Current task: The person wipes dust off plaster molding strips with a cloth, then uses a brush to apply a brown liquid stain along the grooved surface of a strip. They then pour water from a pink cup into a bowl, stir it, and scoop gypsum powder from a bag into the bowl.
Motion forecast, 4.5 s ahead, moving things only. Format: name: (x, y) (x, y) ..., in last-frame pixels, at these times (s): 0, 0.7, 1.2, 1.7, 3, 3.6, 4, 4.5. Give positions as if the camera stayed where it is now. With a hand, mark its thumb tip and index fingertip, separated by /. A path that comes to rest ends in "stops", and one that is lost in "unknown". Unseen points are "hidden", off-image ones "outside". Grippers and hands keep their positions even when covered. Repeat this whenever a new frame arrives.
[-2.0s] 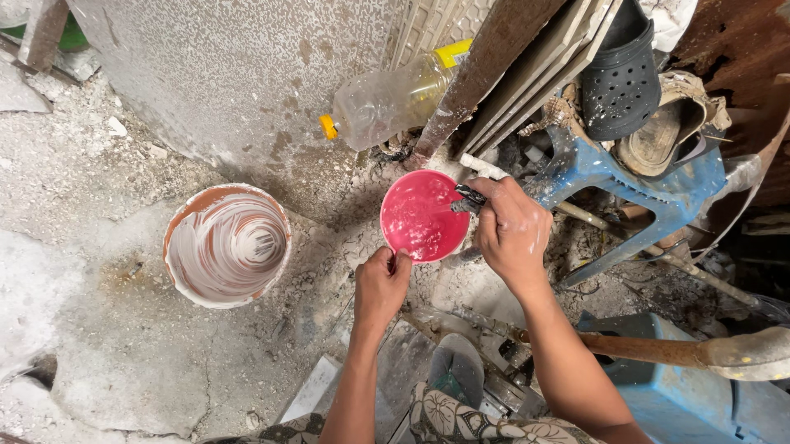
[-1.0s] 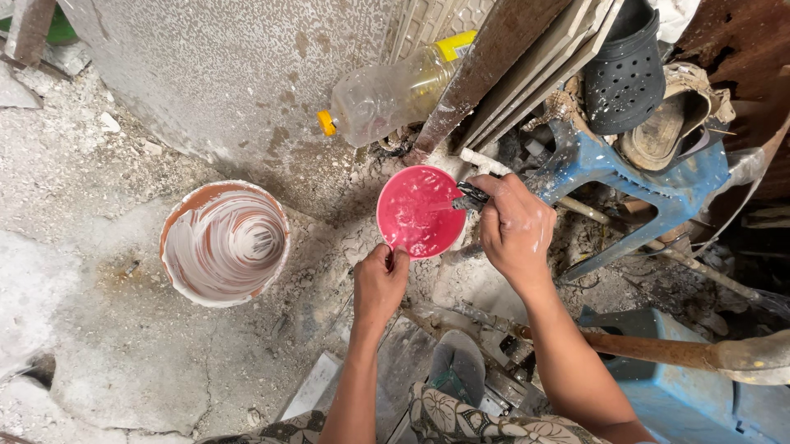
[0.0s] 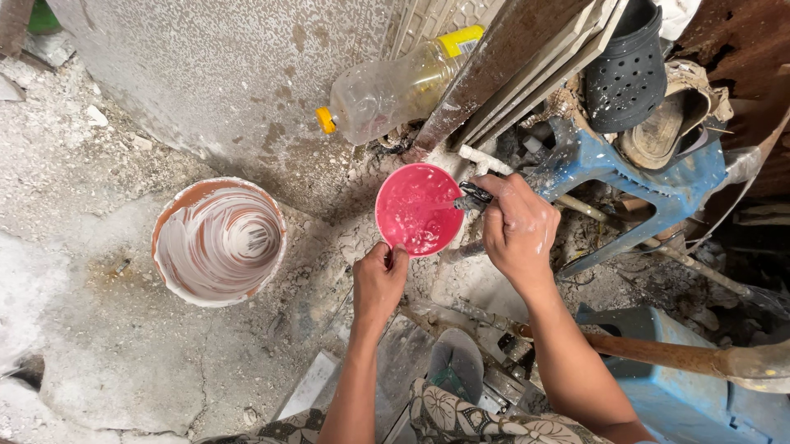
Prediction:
pink plastic cup with handle: (420, 210) (420, 209) (407, 207) (285, 231) (140, 319) (170, 263) (229, 230) (405, 204)
metal tap handle: (475, 191) (479, 195) (493, 185) (493, 185) (493, 185) (493, 185) (493, 185) (485, 183)
left hand: (399, 248)/(400, 265) (401, 249)/(401, 267) (388, 248)/(385, 266) (287, 278)/(295, 295) (196, 334)/(186, 350) (227, 302)/(210, 302) (264, 268)/(255, 275) (395, 252)/(382, 256)
right hand: (500, 200)/(480, 182) (508, 200)/(482, 189) (524, 213)/(507, 229) (357, 228)/(370, 230) (275, 261)/(270, 261) (311, 250)/(309, 249) (375, 248)/(372, 245) (500, 230)/(490, 202)

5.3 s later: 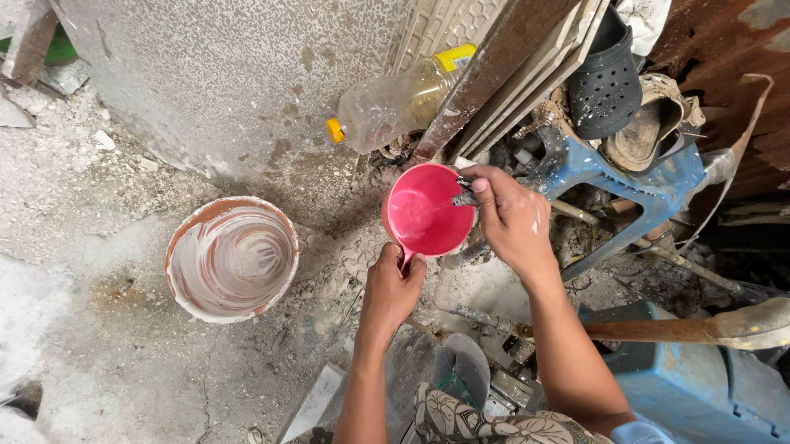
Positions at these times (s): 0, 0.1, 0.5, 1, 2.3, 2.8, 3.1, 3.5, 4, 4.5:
pink plastic cup with handle: (428, 211) (429, 211) (418, 208) (415, 209) (288, 221) (152, 288) (163, 274) (168, 144) outside outside
left hand: (419, 256)/(406, 262) (418, 257)/(407, 263) (410, 254)/(401, 263) (407, 253)/(398, 261) (312, 264)/(299, 268) (218, 315)/(195, 318) (223, 312)/(208, 310) (229, 227)/(210, 201) outside (146, 255)/(122, 279)
right hand: (474, 179)/(470, 173) (484, 180)/(472, 170) (492, 189)/(471, 173) (497, 191)/(471, 176) (392, 249)/(386, 268) (277, 245)/(283, 224) (276, 241)/(282, 223) (375, 210)/(363, 199) (412, 249)/(399, 241) (260, 202)/(266, 198)

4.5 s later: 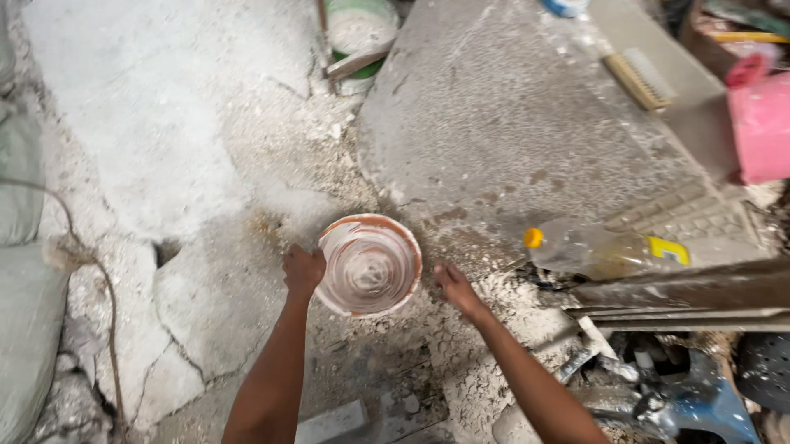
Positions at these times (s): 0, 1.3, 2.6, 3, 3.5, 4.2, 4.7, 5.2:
plaster-coated orange bowl: (367, 265) hidden outside outside outside outside outside outside

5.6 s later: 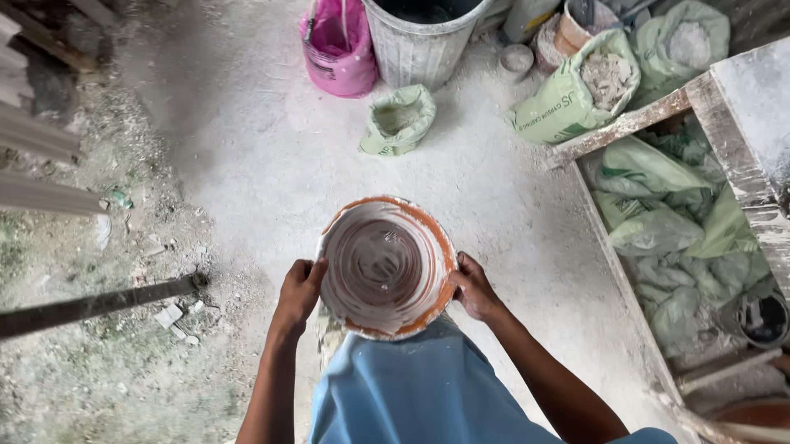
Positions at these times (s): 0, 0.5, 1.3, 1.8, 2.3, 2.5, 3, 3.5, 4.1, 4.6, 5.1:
plaster-coated orange bowl: (386, 268) (417, 204) (456, 171) stops
small open green gypsum bag: (397, 120) (397, 120) (397, 120) (397, 120) (397, 120) (410, 137) (408, 138) (411, 139) (408, 132) stops
thin white fiber strand: hidden hidden hidden hidden hidden hidden hidden hidden (449, 148) (469, 168) (454, 159)
left hand: (323, 258)/(321, 271) (379, 184)/(367, 186) (443, 161)/(437, 158) (407, 186)/(404, 181) (380, 117)/(375, 118) (399, 137)/(388, 127) (389, 139)/(391, 134) (393, 131)/(391, 128) (414, 126)/(416, 113) (445, 170)/(468, 153) (449, 150)/(455, 152)
right hand: (446, 272)/(449, 267) (454, 237)/(457, 239) (478, 191)/(482, 190) (487, 162)/(492, 158) (403, 166)/(404, 166) (412, 150)/(413, 149) (407, 151)/(408, 149) (404, 160)/(401, 157) (452, 165)/(452, 159) (466, 181)/(468, 176) (463, 183)/(464, 178)

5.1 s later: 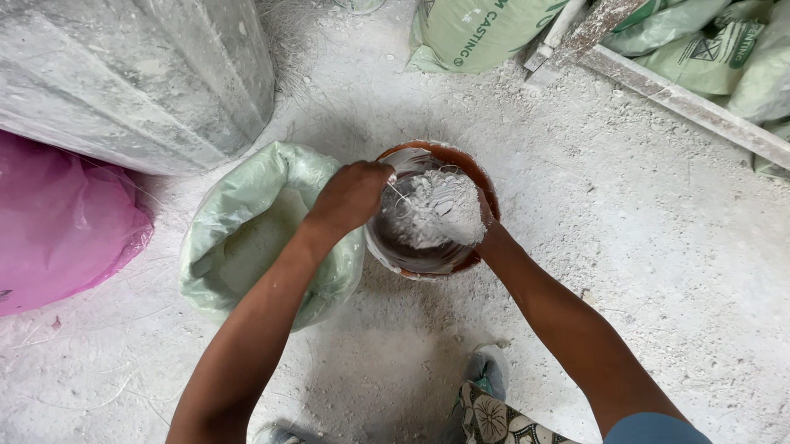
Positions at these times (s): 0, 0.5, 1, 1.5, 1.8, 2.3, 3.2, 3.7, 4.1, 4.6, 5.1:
thin white fiber strand: (400, 192) (354, 124) hidden hidden hidden hidden hidden hidden hidden hidden hidden
left hand: (376, 185)/(388, 179) (336, 123)/(336, 100) (400, 194)/(402, 185) (348, 131)/(335, 88) (396, 178)/(412, 160) (322, 86)/(308, 75) (322, 89)/(289, 60) (363, 148)/(364, 127) (355, 155)/(358, 136) (353, 160)/(355, 142) (389, 173)/(392, 159)
right hand: (429, 209)/(421, 198) (425, 216)/(415, 205) (423, 219)/(414, 207) (431, 221)/(420, 206) (424, 228)/(413, 208) (421, 226)/(413, 207) (424, 212)/(420, 196) (422, 188)/(422, 187) (413, 191)/(426, 179) (376, 172)/(392, 158) (420, 146)/(416, 138)

